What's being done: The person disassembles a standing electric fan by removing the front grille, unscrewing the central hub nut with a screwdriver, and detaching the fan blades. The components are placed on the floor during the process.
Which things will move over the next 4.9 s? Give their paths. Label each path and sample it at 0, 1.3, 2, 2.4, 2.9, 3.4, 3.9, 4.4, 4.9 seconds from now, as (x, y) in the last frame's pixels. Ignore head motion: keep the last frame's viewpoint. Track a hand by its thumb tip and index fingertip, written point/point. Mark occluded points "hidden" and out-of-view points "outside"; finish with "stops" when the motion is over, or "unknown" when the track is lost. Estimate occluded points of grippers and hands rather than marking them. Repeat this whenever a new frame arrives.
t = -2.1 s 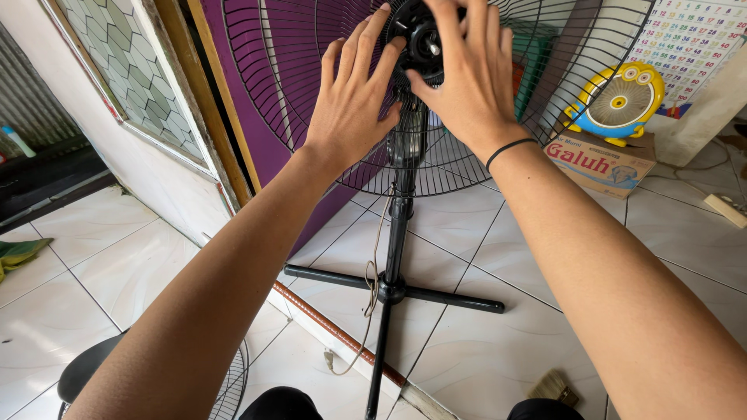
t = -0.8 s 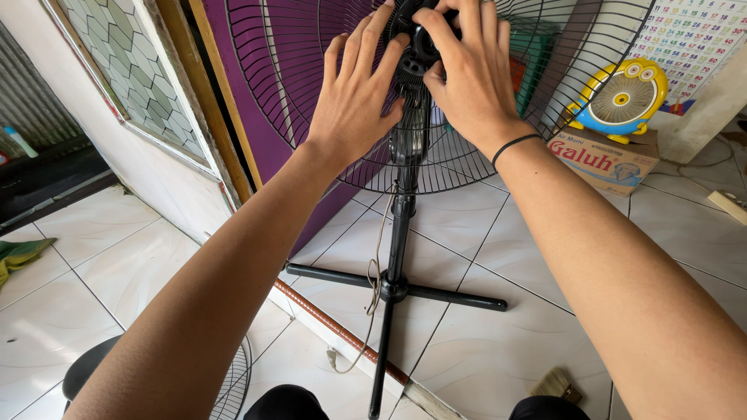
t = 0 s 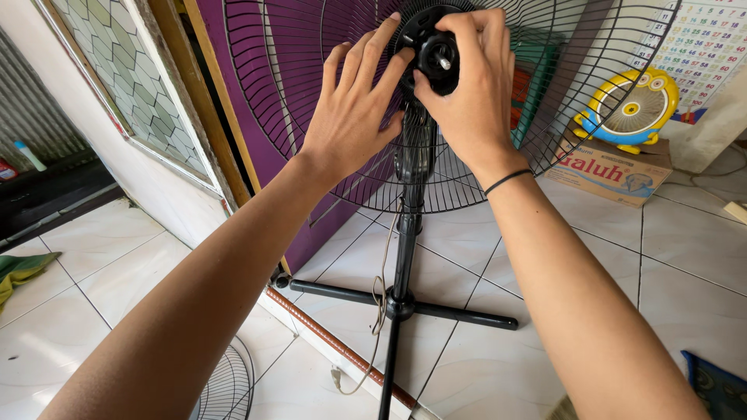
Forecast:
black plastic lock nut ring: (441, 61) (436, 63) (439, 62) (441, 63) (443, 70) (428, 132) (392, 180) (327, 210) (282, 242)
left hand: (397, 114)/(409, 51) (406, 112)/(410, 48) (406, 112)/(409, 48) (409, 112)/(412, 48) (410, 111)/(416, 48) (389, 155)/(403, 111) (386, 184)/(382, 160) (321, 206)/(320, 194) (272, 240)/(273, 234)
right hand: (417, 78)/(437, 28) (411, 84)/(453, 28) (433, 93)/(443, 30) (434, 94)/(447, 31) (434, 107)/(458, 42) (411, 164)/(442, 112) (387, 211)/(397, 158) (335, 244)/(339, 208) (389, 238)/(412, 247)

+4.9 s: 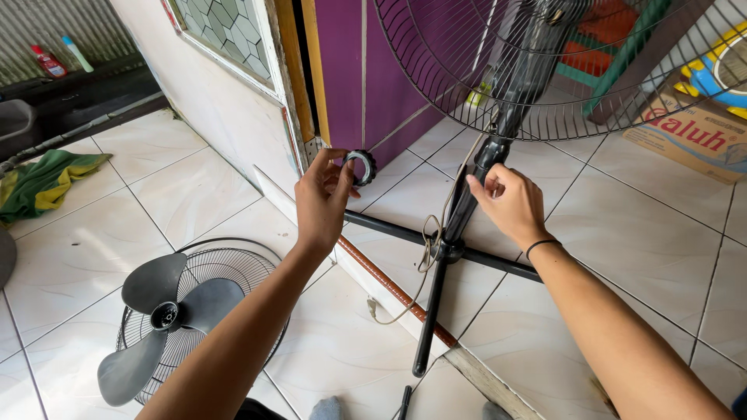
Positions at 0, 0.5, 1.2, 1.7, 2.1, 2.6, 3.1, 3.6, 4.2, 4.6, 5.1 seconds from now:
black plastic lock nut ring: (360, 168) (361, 177) (343, 210) (348, 228) (348, 229) (341, 239) stops
left hand: (352, 163)/(352, 158) (356, 174)/(353, 170) (336, 207)/(330, 207) (332, 229)/(328, 218) (339, 238)/(336, 226) (335, 235)/(333, 222) (342, 220)/(341, 205) (373, 200)/(374, 179) (448, 168)/(456, 139) (501, 132)/(518, 97) (565, 77)/outside
right hand: (468, 181)/(492, 194) (443, 198)/(464, 210) (339, 225)/(344, 200) (341, 238)/(348, 217) (344, 237)/(349, 228) (343, 236)/(348, 227) (354, 229)/(356, 218) (378, 222)/(382, 207) (441, 190)/(453, 172) (494, 155)/(508, 133) (585, 73)/(621, 25)

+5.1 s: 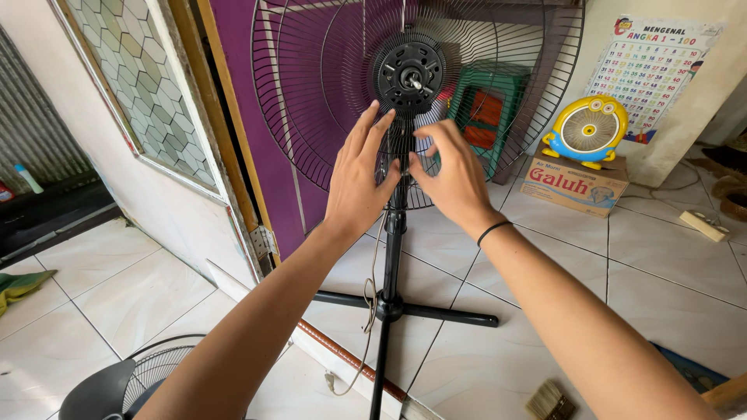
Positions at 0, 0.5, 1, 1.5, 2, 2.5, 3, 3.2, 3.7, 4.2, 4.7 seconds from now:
black wire rear fan grille: (410, 77) (413, 75) (414, 78) (417, 80) (417, 80) (416, 83) (416, 86) stops
left hand: (395, 165)/(390, 109) (393, 133)/(393, 71) (389, 133)/(400, 69) (381, 141)/(398, 72) (377, 139)/(397, 71) (380, 141)/(404, 78) (381, 145)/(407, 85) (380, 146)/(412, 92) (383, 153)/(413, 100) (382, 150)/(410, 93) (386, 157)/(416, 96)
right hand: (411, 160)/(418, 134) (421, 114)/(433, 71) (423, 105)/(434, 58) (452, 105)/(471, 48) (552, 86)/(621, 66) (579, 99)/(528, 109) (583, 101)/(532, 112) (585, 103)/(534, 115) (587, 110)/(534, 120) (563, 106)/(612, 99) (427, 170)/(442, 103)

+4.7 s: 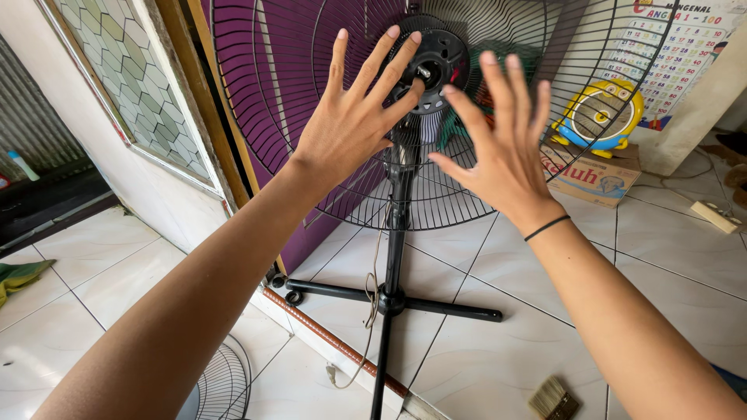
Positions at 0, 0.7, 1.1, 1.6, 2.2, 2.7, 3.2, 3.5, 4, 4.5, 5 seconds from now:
black wire rear fan grille: (425, 73) (427, 99) (427, 108) (415, 123) (363, 174) (271, 208) (124, 260) (14, 322) outside outside outside
left hand: (388, 147)/(420, 81) (384, 172)/(418, 110) (385, 180)/(420, 115) (373, 193)/(405, 133) (329, 244)/(358, 183) (244, 277)/(262, 218) (122, 343)/(113, 277) (24, 408)/outside outside outside outside
right hand: (431, 162)/(449, 89) (428, 178)/(430, 111) (423, 186)/(426, 118) (417, 199)/(421, 134) (369, 248)/(369, 187) (288, 273)/(275, 218) (162, 322)/(133, 277) (71, 380)/(24, 337) outside outside outside

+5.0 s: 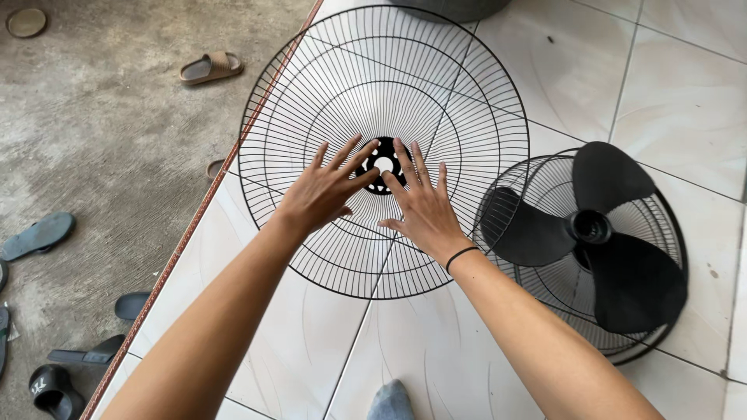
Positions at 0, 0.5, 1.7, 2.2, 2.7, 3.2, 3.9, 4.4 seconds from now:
black wire rear fan grille: (383, 166) (370, 185) (382, 180) stops
left hand: (354, 220)/(382, 169) (345, 227)/(368, 185) (384, 215)/(382, 186) (494, 229)/(499, 201) outside unknown
right hand: (378, 228)/(383, 176) (366, 236)/(370, 187) (384, 226)/(389, 190) (497, 243)/(517, 198) outside unknown

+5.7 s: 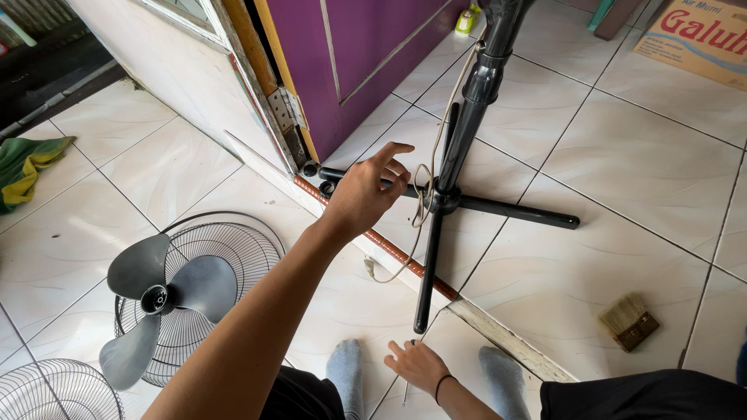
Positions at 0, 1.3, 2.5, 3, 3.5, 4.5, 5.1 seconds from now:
black plastic lock nut ring: (327, 188) (327, 188) (327, 188) (327, 187) (325, 175) (336, 168) hidden
black fan stand with motor: (481, 84) (481, 84) (483, 83) (483, 85) (498, 92) (517, 122) (555, 110)
black-handled screwdriver: (409, 371) (397, 221) (527, 45) (535, 46) (552, 54) (569, 84) (687, 22)
left hand: (404, 179)/(409, 150) (408, 168)/(415, 144) (458, 179)/(446, 145) (349, 222)/(340, 194) (349, 205)/(335, 177) (482, 65)/(469, 35) outside
right hand: (407, 365)/(401, 360) (387, 226)/(389, 220) (475, 49)/(492, 43) (485, 45)/(500, 40) (502, 51)/(517, 46) (513, 78)/(532, 75) (668, 0)/(645, 12)

